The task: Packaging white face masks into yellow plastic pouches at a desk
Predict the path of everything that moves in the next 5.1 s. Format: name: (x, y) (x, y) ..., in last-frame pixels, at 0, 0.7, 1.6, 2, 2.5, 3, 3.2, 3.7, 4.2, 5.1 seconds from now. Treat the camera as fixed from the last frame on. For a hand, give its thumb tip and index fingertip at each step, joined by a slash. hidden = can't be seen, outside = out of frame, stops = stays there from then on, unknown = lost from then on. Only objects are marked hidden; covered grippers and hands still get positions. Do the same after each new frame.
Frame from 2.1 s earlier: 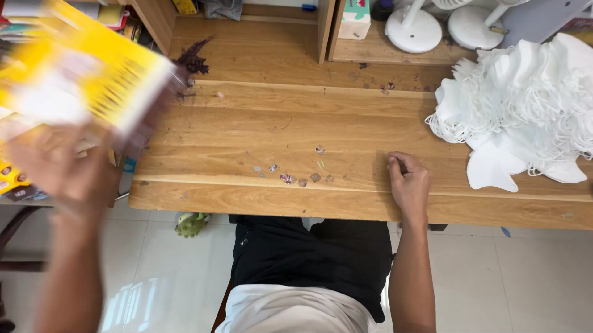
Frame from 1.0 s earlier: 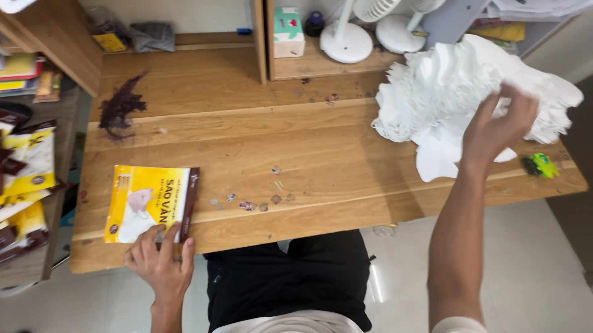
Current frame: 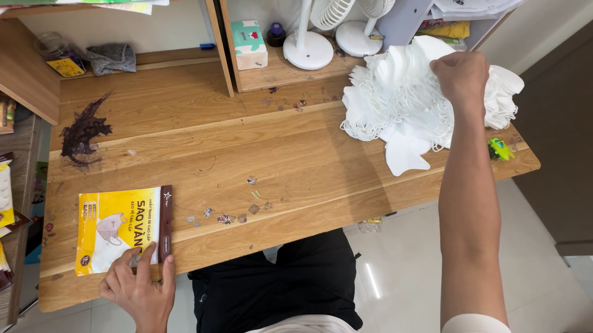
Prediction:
white face mask (base of stack): hidden hidden (254, 178) (281, 172) (283, 176) (229, 184) (218, 190) (252, 196) (240, 192) (241, 193)
white face mask: hidden hidden (331, 167) (315, 162) (315, 162) (323, 167) (323, 167) (323, 167) (323, 167) (293, 169)
white face mask: hidden hidden (357, 189) (345, 195) stops
left hand: (168, 254)/(152, 245) (179, 253)/(158, 244) (222, 199)/(225, 184) (282, 190)/(258, 163) (280, 193)/(265, 154) (211, 191)/(222, 191) (202, 199)/(214, 200) (219, 200)/(193, 167) (227, 182)/(235, 158) (209, 176)/(243, 161)
right hand: (435, 63)/(434, 66) (459, 69)/(451, 74) (332, 189)/(327, 179) (320, 185)/(309, 182) (303, 184)/(306, 177) (305, 196)/(295, 189) (315, 186)/(306, 183) (263, 188)/(262, 187) (293, 180)/(290, 171) (330, 141)/(330, 142)

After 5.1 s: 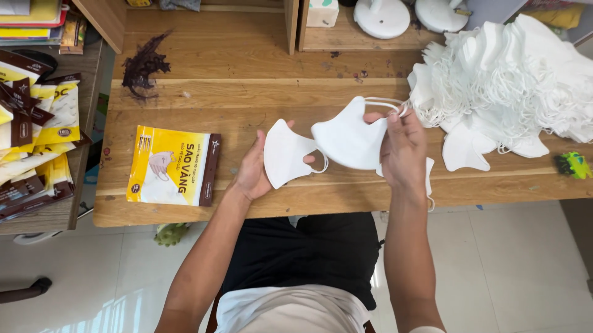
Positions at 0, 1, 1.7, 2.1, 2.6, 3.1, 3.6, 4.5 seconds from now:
white face mask (base of stack): (287, 153) (281, 146) (278, 150) (276, 152) (281, 154) (282, 154) (275, 153) (287, 150)
white face mask: (350, 137) (283, 145) (279, 150) (276, 152) (281, 154) (281, 153) hidden hidden
white face mask: (424, 174) (424, 174) (424, 174) (424, 174) (424, 174) (382, 194) (287, 157) (278, 151)
left hand: (260, 129)/(294, 120) (273, 136)/(278, 116) (271, 140)/(277, 121) (258, 130)/(281, 123) (252, 124)/(289, 126) (247, 125)/(291, 130) (248, 127)/(293, 123) (289, 149)/(287, 124)
right hand: (394, 115)/(393, 116) (312, 156)/(323, 142) (317, 151)/(323, 142) (339, 154)/(345, 144) (425, 211)/(421, 182) (400, 202)/(394, 198) (318, 167)/(317, 161) (316, 152)/(318, 136)

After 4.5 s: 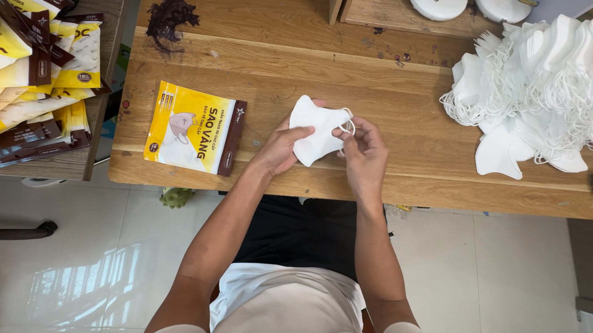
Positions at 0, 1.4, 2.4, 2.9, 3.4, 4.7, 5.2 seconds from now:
white face mask (base of stack): (315, 130) (312, 137) (311, 142) (311, 140) (311, 140) (301, 132) (311, 140)
white face mask: (316, 130) (312, 137) (310, 142) (310, 140) (311, 139) hidden hidden
white face mask: hidden hidden hidden hidden hidden (323, 123) (356, 149)
left hand: (319, 129)/(320, 102) (312, 137)/(320, 108) (303, 109)/(318, 119) (289, 98)/(322, 118) (290, 97)/(325, 117) (274, 93)/(320, 99) (289, 100)/(327, 116)
right hand: (346, 136)/(351, 119) (349, 134)/(351, 116) outside (588, 60)/outside unknown

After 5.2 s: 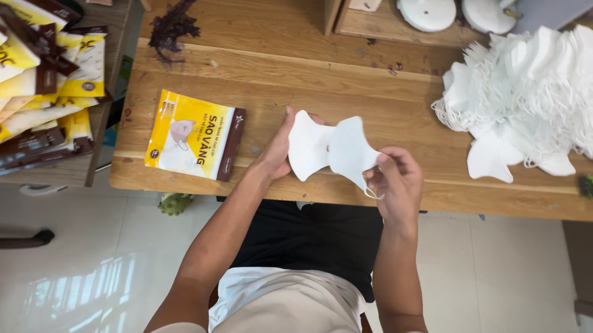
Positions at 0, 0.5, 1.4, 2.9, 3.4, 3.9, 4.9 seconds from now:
white face mask (base of stack): (309, 144) (309, 148) (313, 154) (314, 154) (313, 154) (335, 151) (350, 117)
white face mask: (352, 153) (357, 166) (313, 155) (314, 154) (313, 154) (335, 151) hidden
left hand: (287, 105)/(324, 121) (289, 107)/(325, 123) (286, 105)/(331, 129) (313, 138)/(324, 128) (311, 143)/(328, 134) (343, 149)/(362, 131) (349, 130)/(366, 97)
right hand: (382, 157)/(381, 153) (397, 160)/(396, 156) (343, 147)/(340, 143) (339, 156)/(345, 131) (343, 160)/(353, 123) (358, 147)/(360, 143) (574, 69)/(572, 63)

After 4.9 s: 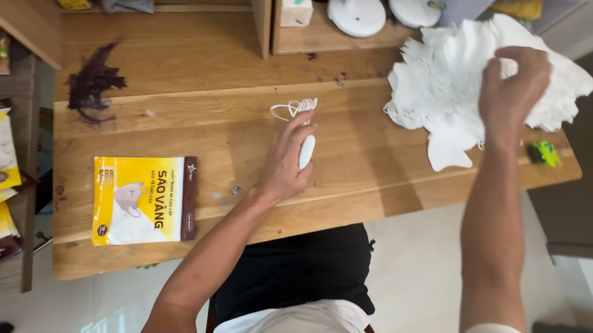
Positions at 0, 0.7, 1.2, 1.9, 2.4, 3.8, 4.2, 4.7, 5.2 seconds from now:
white face mask (base of stack): (306, 146) (307, 144) (306, 154) (306, 160) (306, 163) (298, 154) (300, 153) (303, 153) (302, 157)
white face mask: hidden hidden (556, 54) (308, 158) (306, 163) (298, 154) (300, 153) (303, 153) hidden
white face mask: hidden hidden hidden hidden hidden hidden (516, 44) (440, 81) (303, 157)
left hand: (308, 158)/(316, 125) (313, 156)/(315, 128) (288, 123)/(317, 128) (280, 124)/(330, 134) (311, 154)/(324, 134) (302, 147)/(306, 127) (304, 146)/(309, 127) (303, 137)/(314, 126) (276, 118)/(321, 128)
right hand: (497, 60)/(494, 54) (503, 57)/(515, 55) outside/(581, 77) (337, 151)/(332, 147) (328, 151)/(328, 145) (498, 64)/(512, 62) (508, 67)/(510, 64) (492, 82)/(480, 90) (327, 147)/(326, 141)

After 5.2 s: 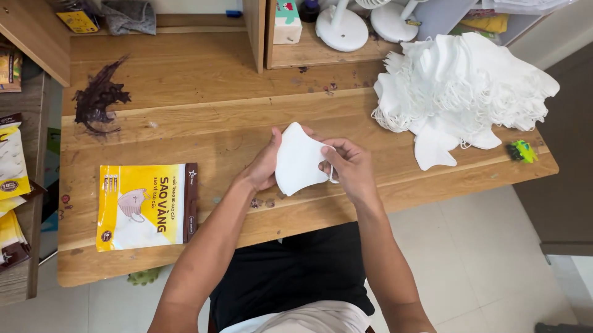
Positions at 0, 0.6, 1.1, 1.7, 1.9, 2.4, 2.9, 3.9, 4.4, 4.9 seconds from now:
white face mask (base of stack): (298, 159) (296, 155) (295, 156) (297, 165) (295, 164) (289, 151) (291, 152) (294, 153) (291, 152) (295, 155)
white face mask: (299, 159) (296, 155) (295, 156) (297, 165) (295, 164) (289, 151) (291, 152) (294, 153) (291, 152) hidden
white face mask: hidden hidden hidden hidden hidden hidden hidden (524, 43) (346, 139) (297, 154)
left hand: (273, 123)/(315, 132) (292, 157)/(306, 132) (295, 160)/(305, 132) (305, 158)/(315, 133) (302, 164)/(312, 140) (287, 138)/(297, 128) (289, 140)/(296, 130) (294, 143)/(300, 132) (281, 127)/(305, 127) (273, 122)/(310, 125)
right hand: (322, 149)/(321, 144) (339, 150)/(337, 144) (341, 146)/(339, 133) (316, 151)/(318, 148) (317, 157)/(318, 152) (368, 137)/(366, 133) (458, 71)/(484, 59) (540, 44)/(531, 49) (378, 127)/(377, 128) (316, 141)/(318, 145)

